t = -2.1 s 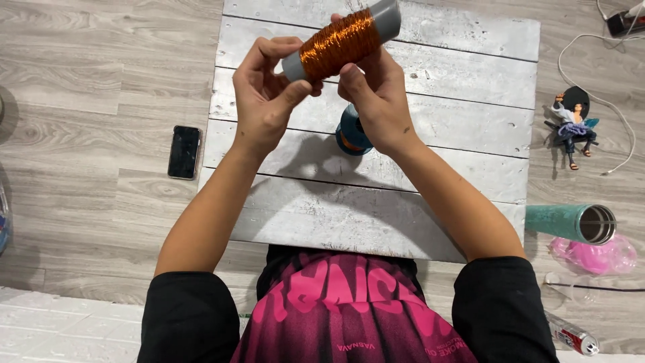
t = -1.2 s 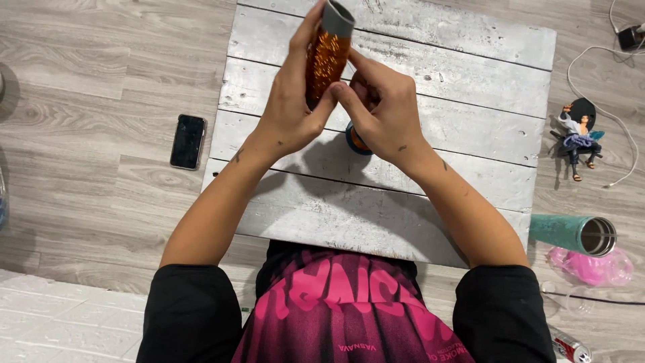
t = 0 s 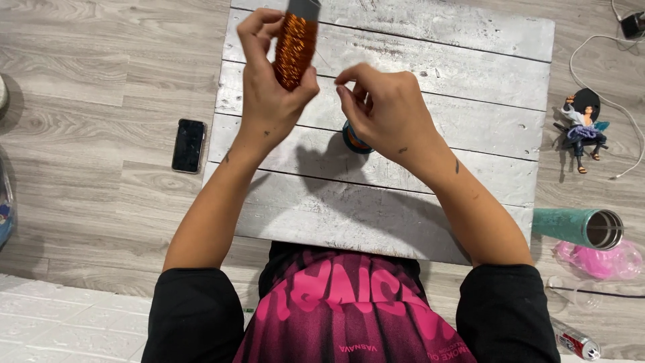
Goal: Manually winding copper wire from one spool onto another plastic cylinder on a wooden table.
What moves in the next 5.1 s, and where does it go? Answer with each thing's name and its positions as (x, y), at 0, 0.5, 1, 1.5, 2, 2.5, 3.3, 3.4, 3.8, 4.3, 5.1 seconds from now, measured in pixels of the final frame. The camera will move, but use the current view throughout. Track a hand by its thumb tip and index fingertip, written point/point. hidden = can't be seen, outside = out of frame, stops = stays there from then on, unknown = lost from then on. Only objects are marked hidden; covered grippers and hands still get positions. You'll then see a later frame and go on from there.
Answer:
gray plastic tube wound with copper wire: (296, 45) (335, 73) (355, 106) (371, 118) (372, 107) (328, 45) (335, 138) (350, 146) (381, 55) (357, 71) (335, 80)
left hand: (307, 72)/(273, 12) (333, 94)/(343, 44) (336, 120)/(351, 82) (344, 137)/(363, 92) (334, 123)/(341, 82) (313, 67)/(307, 30) (297, 147)/(317, 117) (311, 153)/(329, 116) (352, 78)/(359, 39) (337, 84)/(347, 57) (312, 90)/(314, 58)
right hand: (343, 93)/(339, 85) (355, 94)/(351, 91) (373, 88)/(365, 85) (369, 88)/(366, 84) (366, 44)/(352, 50) (326, 103)/(324, 101) (363, 63)/(355, 68) (372, 70)/(362, 74) (363, 119)/(359, 118) (362, 49)/(354, 54) (348, 52)/(330, 49)

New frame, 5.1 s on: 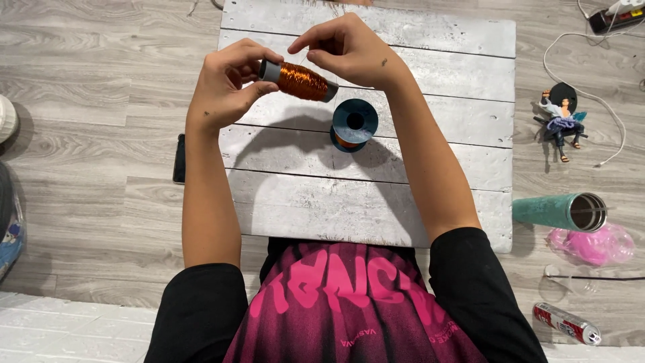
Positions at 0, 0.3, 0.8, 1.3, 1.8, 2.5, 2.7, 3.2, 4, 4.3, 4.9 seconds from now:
gray plastic tube wound with copper wire: (300, 82) (302, 91) (277, 26) (316, 90) (269, 23) (301, 85) (268, 39) (307, 67) (301, 65) (290, 67) (292, 54)
left hand: (281, 91)/(279, 62) (280, 99)/(279, 67) (263, 44)/(245, 18) (290, 98)/(286, 65) (249, 38)/(235, 20) (265, 81)/(268, 56) (226, 56)/(230, 24) (290, 73)/(280, 49) (286, 71)/(274, 46) (249, 68)/(253, 45) (285, 60)/(271, 40)
right hand: (311, 58)/(295, 55) (303, 65)/(293, 60) (294, 108)/(295, 117) (317, 50)/(314, 52) (287, 80)/(283, 82) (318, 24)/(313, 32) (303, 74)/(295, 76) (325, 39)/(320, 39) (327, 39)/(321, 38) (341, 84)/(332, 86) (323, 78)/(321, 76)

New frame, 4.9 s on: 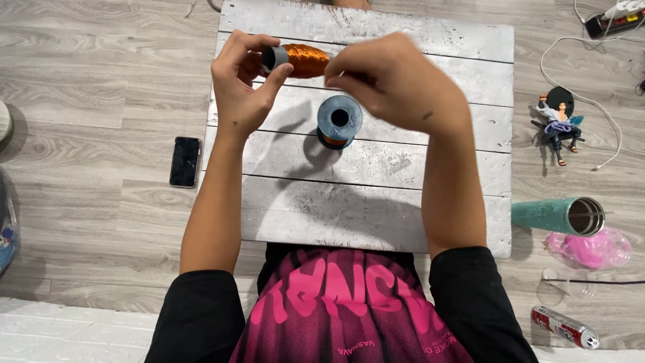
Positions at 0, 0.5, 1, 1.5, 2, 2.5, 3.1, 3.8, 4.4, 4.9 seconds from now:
gray plastic tube wound with copper wire: (300, 61) (332, 101) (304, 42) (327, 76) (302, 83) (297, 71) (301, 105) (321, 136) (309, 87) (282, 54)
left hand: (293, 67)/(280, 46) (303, 106)/(298, 77) (282, 53)/(266, 31) (317, 96)/(292, 46) (296, 80)/(296, 42) (332, 88)/(314, 56) (324, 121)/(321, 117) (341, 170)/(331, 143) (335, 100)/(305, 85) (294, 57)/(287, 63)
right hand: (332, 83)/(330, 82) (338, 35)/(335, 34) (316, 94)/(312, 94) (324, 95)/(316, 41) (300, 95)/(318, 86) (303, 75)/(309, 58) (326, 102)/(319, 89) (334, 72)/(338, 79) (333, 64)/(337, 76) (314, 63)/(316, 78)

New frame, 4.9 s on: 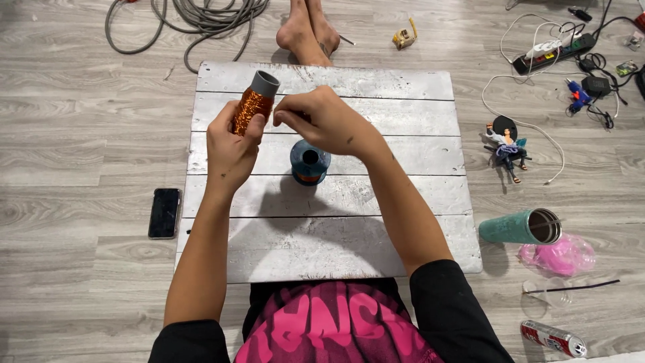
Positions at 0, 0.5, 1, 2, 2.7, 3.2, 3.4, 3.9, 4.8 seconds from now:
gray plastic tube wound with copper wire: (253, 108) (292, 163) (254, 109) (277, 138) (238, 99) (225, 95) (223, 92) (287, 165) (248, 101)
left hand: (263, 109)/(258, 115) (295, 175)/(296, 153) (261, 114)/(257, 108) (260, 124)/(264, 134) (252, 101)/(222, 90) (238, 97)/(212, 85) (226, 97)/(220, 87) (294, 176)/(277, 148) (245, 114)/(228, 97)
right hand: (279, 113)/(282, 124) (311, 109)/(311, 116) (288, 138)/(287, 147) (292, 131)/(298, 137) (287, 120)/(280, 124) (288, 127)/(280, 132) (288, 127)/(282, 134) (301, 116)/(297, 119) (291, 118)/(294, 129)

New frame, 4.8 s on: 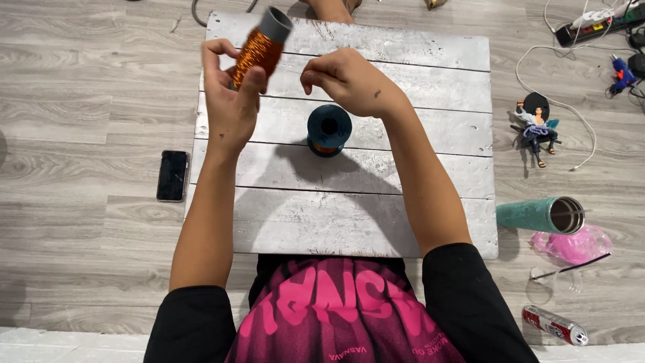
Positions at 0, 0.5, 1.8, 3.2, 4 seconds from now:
gray plastic tube wound with copper wire: (259, 56) (303, 116) (260, 57) (289, 39) hidden
left hand: (256, 72)/(237, 51) (314, 141)/(300, 106) (260, 75)/(252, 60) (298, 58)/(299, 39) outside
right hand: (309, 79)/(310, 92) (338, 79)/(330, 82) (299, 78)/(304, 90) (333, 82)/(328, 96) (384, 82)/(374, 94)

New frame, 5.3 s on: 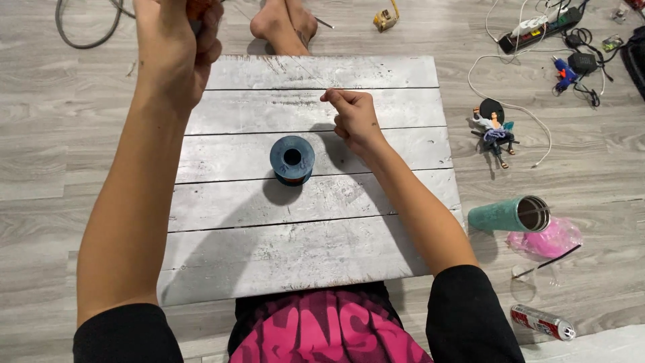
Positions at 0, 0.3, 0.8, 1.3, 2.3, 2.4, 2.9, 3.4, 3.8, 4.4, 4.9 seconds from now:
gray plastic tube wound with copper wire: (198, 9) (232, 25) (280, 155) (270, 120) (243, 29) (282, 55) (271, 111) (248, 8) (267, 29) (276, 106) (262, 59)
left hand: outside/(200, 9) (229, 17)/(237, 21) (279, 168)/(251, 155) unknown
right hand: (330, 88)/(326, 102) (337, 78)/(331, 88) (347, 50)/(340, 58) (345, 86)/(329, 89) (319, 79)/(314, 95) (320, 87)/(319, 88) (329, 62)/(323, 76) (316, 64)/(308, 77) (305, 76)/(300, 86) (293, 84)/(289, 91) (285, 77)/(280, 85)

